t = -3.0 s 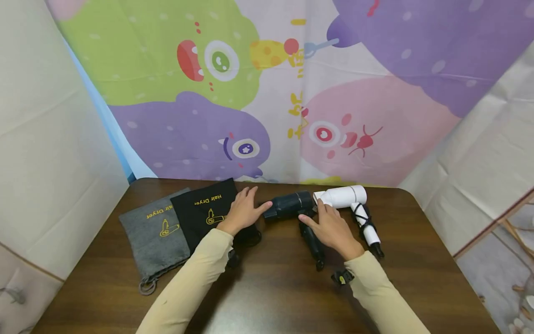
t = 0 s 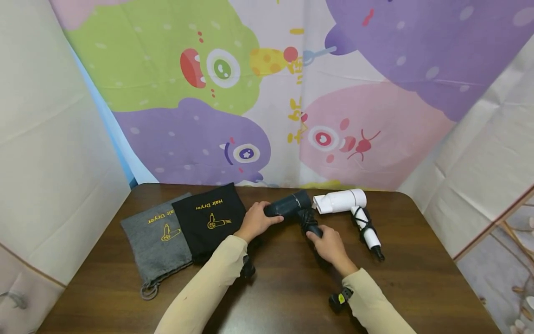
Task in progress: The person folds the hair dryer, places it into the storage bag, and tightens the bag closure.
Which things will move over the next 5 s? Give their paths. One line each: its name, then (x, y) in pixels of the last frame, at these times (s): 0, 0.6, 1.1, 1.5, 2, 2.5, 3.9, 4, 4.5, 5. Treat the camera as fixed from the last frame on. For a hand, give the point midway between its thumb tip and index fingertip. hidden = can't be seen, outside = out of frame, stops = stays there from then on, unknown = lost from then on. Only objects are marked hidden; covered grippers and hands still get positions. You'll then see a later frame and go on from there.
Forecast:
dark teal hair dryer: (295, 207) (292, 204) (289, 203) (288, 203) (286, 205) (281, 210) (269, 228) stops
left hand: (273, 208) (270, 207) (267, 206) (264, 206) (261, 205) (259, 207) (266, 211) (266, 210) (266, 206) (264, 206)
right hand: (307, 226) (305, 225) (303, 226) (304, 225) (304, 228) (301, 230) (294, 241) (294, 241) (295, 238) (293, 237)

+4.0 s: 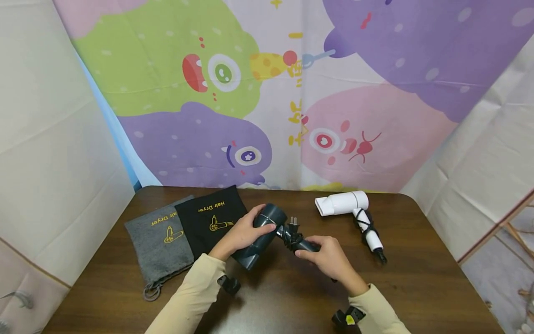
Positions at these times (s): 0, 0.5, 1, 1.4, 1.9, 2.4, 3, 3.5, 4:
dark teal hair dryer: (270, 229) (269, 226) (269, 227) (267, 228) (272, 229) (271, 231) (272, 230) (280, 238) (280, 238)

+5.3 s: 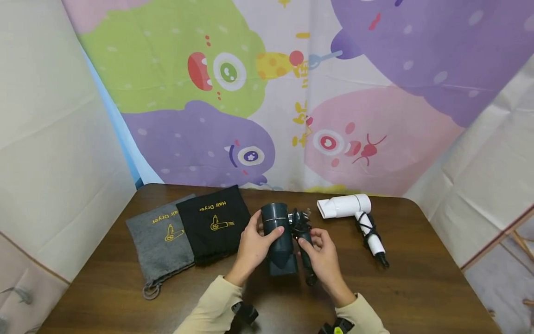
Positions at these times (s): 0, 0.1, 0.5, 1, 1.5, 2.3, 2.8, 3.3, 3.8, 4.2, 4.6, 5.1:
left hand: (269, 215) (267, 215) (264, 215) (263, 215) (263, 216) (260, 222) (246, 229) (239, 243) (234, 244) (234, 243) (234, 243) (235, 237)
right hand: (300, 232) (299, 233) (296, 237) (295, 240) (299, 240) (301, 239) (303, 242) stops

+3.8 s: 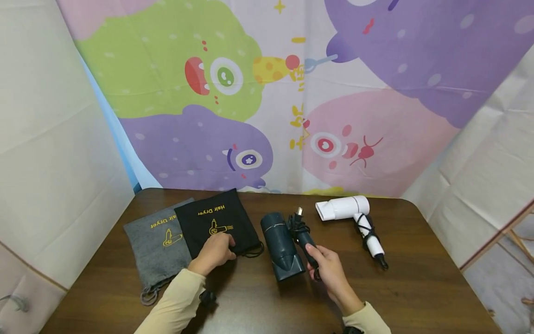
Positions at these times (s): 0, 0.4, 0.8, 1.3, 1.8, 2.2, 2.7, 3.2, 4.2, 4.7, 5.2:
dark teal hair dryer: (285, 244) (286, 244) (285, 244) (286, 245) (285, 245) (286, 245) (283, 245) (280, 250) (279, 258) (273, 265) (277, 266)
black drawstring storage bag: (214, 226) (214, 226) (214, 227) (215, 227) (216, 227) (219, 229) (223, 231) (233, 230) (239, 233) (252, 230) (257, 221)
left hand: (233, 247) (233, 247) (233, 247) (234, 240) (235, 228) (242, 221) (245, 211) (264, 211) (272, 214) (280, 220) (287, 221)
right hand: (302, 245) (303, 245) (303, 246) (304, 246) (302, 245) (303, 246) (301, 246) (294, 248) (291, 251) (285, 255) (286, 253)

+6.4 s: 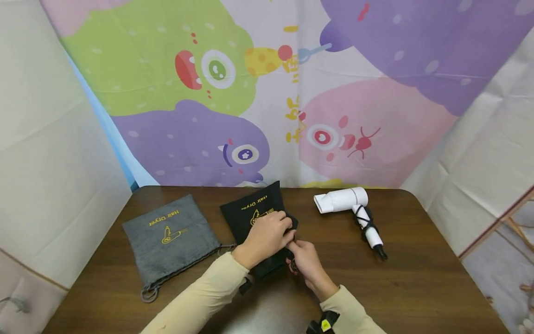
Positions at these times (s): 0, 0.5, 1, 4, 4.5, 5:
dark teal hair dryer: (271, 263) (268, 265) (281, 253) hidden hidden hidden
black drawstring storage bag: (259, 222) (258, 224) (278, 209) (268, 227) (269, 230) (270, 233)
left hand: (287, 227) (290, 226) (274, 227) (297, 233) (297, 231) (299, 235)
right hand: (282, 241) (278, 244) (291, 237) (277, 243) (285, 250) (299, 252)

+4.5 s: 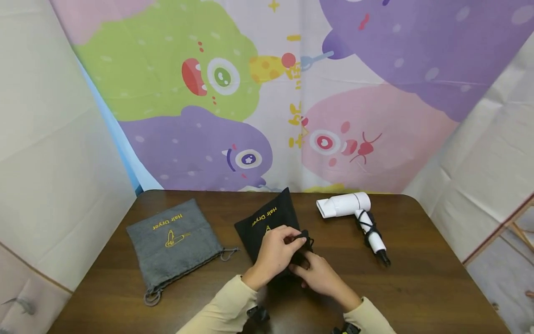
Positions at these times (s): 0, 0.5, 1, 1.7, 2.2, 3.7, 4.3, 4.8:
black drawstring storage bag: (272, 234) (273, 236) (273, 236) (274, 236) (277, 235) (280, 239) (282, 235) (286, 234)
left hand: (300, 235) (302, 239) (302, 242) (299, 247) (281, 254) (262, 273) (252, 251) (250, 235)
right hand: (287, 254) (302, 256) (302, 242) (309, 240) (316, 239) (321, 241) (319, 243) (317, 228)

